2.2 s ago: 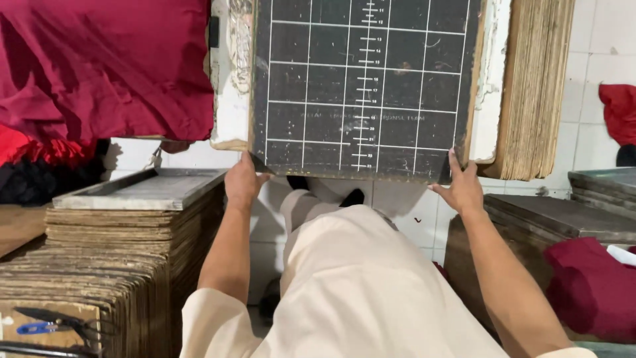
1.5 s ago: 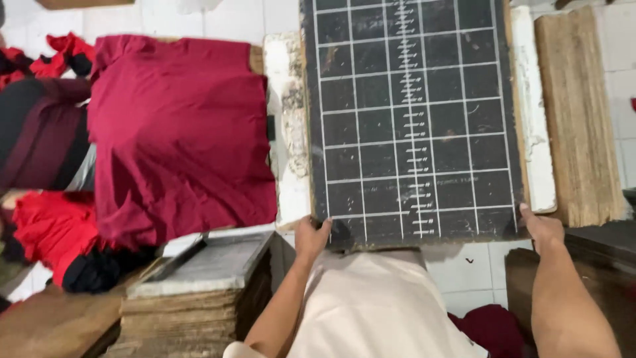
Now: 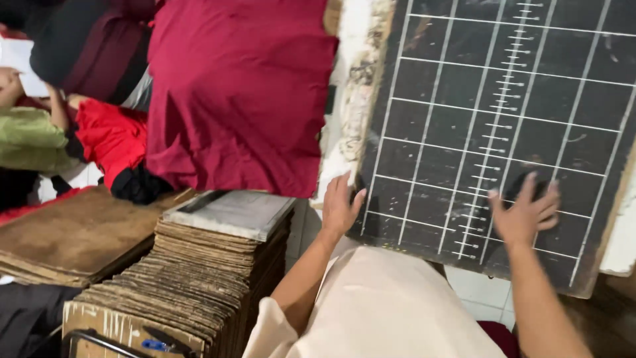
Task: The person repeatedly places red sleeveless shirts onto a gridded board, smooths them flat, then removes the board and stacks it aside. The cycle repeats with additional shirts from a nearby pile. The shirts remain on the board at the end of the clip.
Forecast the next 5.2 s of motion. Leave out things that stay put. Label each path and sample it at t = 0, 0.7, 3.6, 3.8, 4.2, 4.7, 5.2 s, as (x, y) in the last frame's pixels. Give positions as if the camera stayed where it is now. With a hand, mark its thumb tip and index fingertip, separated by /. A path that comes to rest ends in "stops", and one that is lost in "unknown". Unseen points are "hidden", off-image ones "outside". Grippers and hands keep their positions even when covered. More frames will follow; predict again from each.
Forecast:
red sleeveless shirt: (238, 89) (238, 89) hidden outside outside (498, 50) (506, 75)
left hand: (361, 191)/(349, 175) (257, 184)/(249, 178) unknown
right hand: (498, 193)/(535, 177) (446, 226)/(478, 205) unknown

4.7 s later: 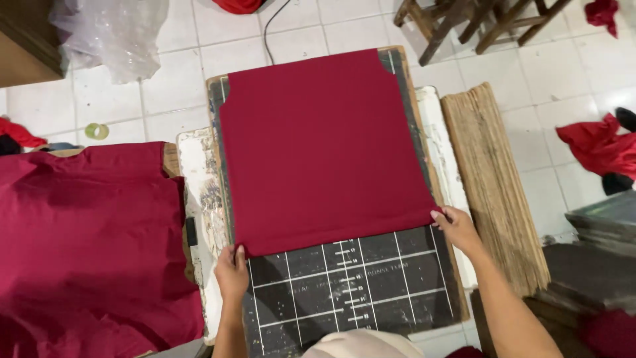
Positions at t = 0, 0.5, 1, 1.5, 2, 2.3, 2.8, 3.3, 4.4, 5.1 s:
red sleeveless shirt: (320, 149) (334, 163) (334, 175) (336, 188) (337, 192) (331, 191) (335, 195) (346, 194) (315, 191) (315, 191)
left hand: (241, 248)/(237, 247) (248, 274)/(247, 273) (251, 295)/(251, 296) (253, 311)/(252, 315) (255, 317)/(253, 321) (254, 325)/(252, 328) (351, 346)/(353, 318) outside/(309, 328) (336, 326)/(294, 332) (291, 348)/(257, 348)
right hand: (433, 212)/(434, 220) (447, 241)/(446, 250) (451, 259)/(453, 273) (451, 276)/(458, 291) (451, 282)/(449, 289) (453, 293)/(457, 302) (374, 316)/(377, 287) (383, 304)/(388, 274) (544, 232)/(536, 235) (537, 191)/(541, 198)

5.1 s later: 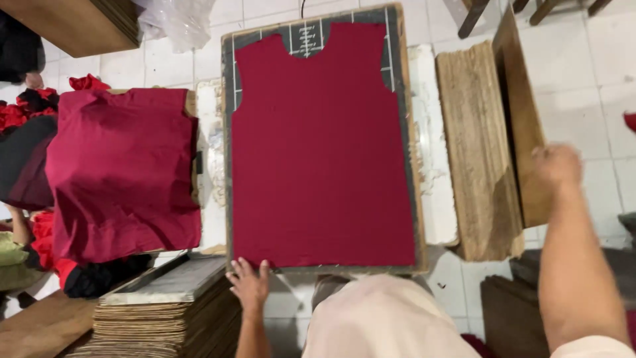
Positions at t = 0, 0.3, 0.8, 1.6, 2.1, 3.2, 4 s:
black gridded board: (521, 124) (516, 148) (399, 232) (380, 204) (317, 147) (305, 142) (306, 150)
left hand: (265, 264)/(239, 260) (264, 271)/(237, 263) (258, 240)/(239, 236) (254, 256)/(257, 245) (231, 268)/(231, 262) (229, 268)/(219, 257) (241, 286)/(219, 258)
right hand: (534, 152)/(540, 163) (540, 205)/(541, 218) (350, 341)/(356, 321) (464, 350)/outside (435, 252)/(434, 282) (419, 229)/(429, 229) (371, 286)/(408, 243)

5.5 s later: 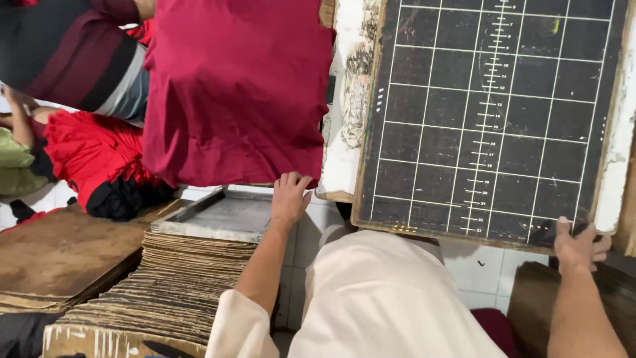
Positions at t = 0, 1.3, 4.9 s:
red sleeveless shirt: (238, 85) (228, 78) outside
left hand: (308, 193)/(308, 178) (311, 177)/(302, 180) outside
right hand: (564, 219)/(593, 225) (408, 183)/(412, 166) outside

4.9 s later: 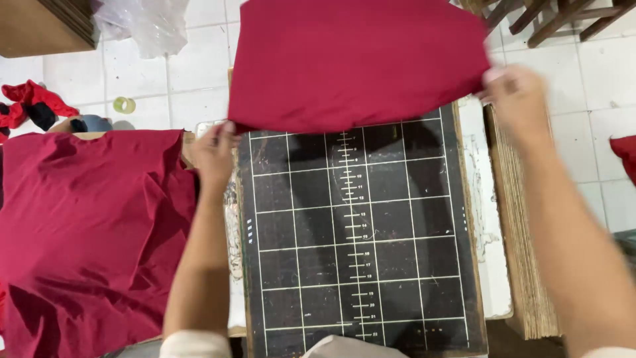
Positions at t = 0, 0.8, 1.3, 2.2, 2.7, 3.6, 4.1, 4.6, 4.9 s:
red sleeveless shirt: (358, 65) (347, 163) (351, 181) (353, 199) (354, 209) (343, 215) (355, 227) (344, 218) (351, 211)
left hand: (229, 126)/(230, 125) (253, 259)/(254, 276) (257, 284)/(254, 303) (258, 312)/(249, 335) (258, 320)/(247, 345) (262, 336)/(252, 353) outside/(358, 340) outside/(357, 335) (309, 316)/(303, 300)
right hand: (490, 73)/(488, 83) (462, 249)/(461, 259) (465, 276)/(468, 288) (465, 305)/(465, 313) (465, 314)/(467, 329) (453, 353)/outside (383, 338)/(386, 308) (384, 296)/(381, 271) (389, 245)/(384, 222)

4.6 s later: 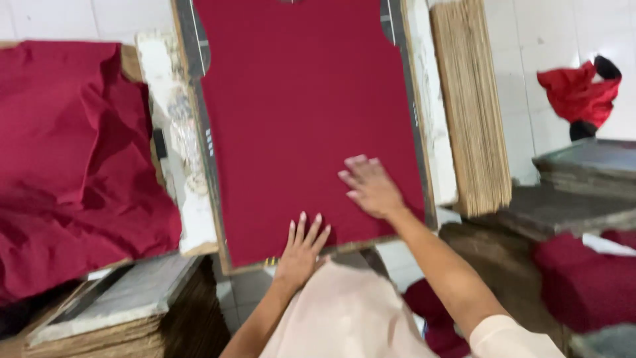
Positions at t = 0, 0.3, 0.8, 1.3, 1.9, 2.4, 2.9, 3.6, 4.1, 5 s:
red sleeveless shirt: (308, 119) (314, 108) (317, 106) (312, 102) (303, 94) (310, 104) (314, 110) (307, 122) (312, 103) (311, 96)
left hand: (326, 258)/(329, 227) (282, 208)/(275, 195) (227, 177)/(223, 180) (219, 151)/(216, 156) (229, 188)/(226, 186) (240, 192)/(237, 194) (255, 203)/(266, 207) (233, 228)/(231, 227) (231, 198)/(226, 203) (219, 134)/(213, 131)
right hand: (351, 191)/(347, 169) (353, 141)/(347, 119) (323, 99)/(319, 74) (209, 115)/(195, 91) (238, 181)/(218, 172) (271, 180)/(260, 170) (271, 211)/(271, 207) (310, 261)/(297, 247) (255, 164)/(242, 145) (221, 133)/(199, 118)

